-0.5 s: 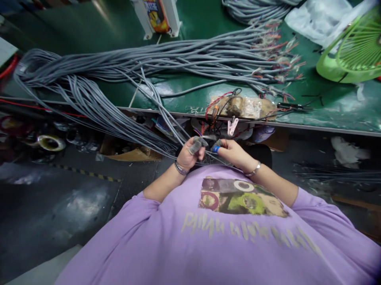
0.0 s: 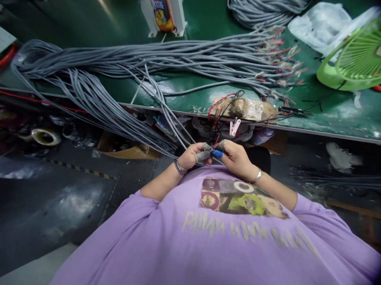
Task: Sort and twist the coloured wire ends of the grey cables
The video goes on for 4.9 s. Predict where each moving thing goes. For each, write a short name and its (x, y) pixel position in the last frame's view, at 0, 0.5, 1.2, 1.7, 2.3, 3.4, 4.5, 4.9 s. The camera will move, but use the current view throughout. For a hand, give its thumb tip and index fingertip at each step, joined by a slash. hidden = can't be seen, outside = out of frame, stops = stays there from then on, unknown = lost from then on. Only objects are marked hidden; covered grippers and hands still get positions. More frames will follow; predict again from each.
grey cable with coloured wire ends: (211, 150) (211, 155) (218, 160) (219, 157) (218, 159) (219, 158) (209, 156) (226, 139)
left hand: (210, 153)/(209, 155) (210, 158)/(211, 156) (217, 165)/(217, 161) (218, 162)/(218, 157) (217, 165)/(217, 161) (219, 166)/(216, 162) (204, 159)/(207, 159) (227, 142)/(226, 139)
right hand: (215, 152)/(213, 153) (243, 143)/(246, 148) (233, 136)/(235, 149) (231, 156)/(231, 160) (235, 159)/(235, 161) (229, 155)/(231, 153) (242, 141)/(244, 148) (245, 116)/(236, 134)

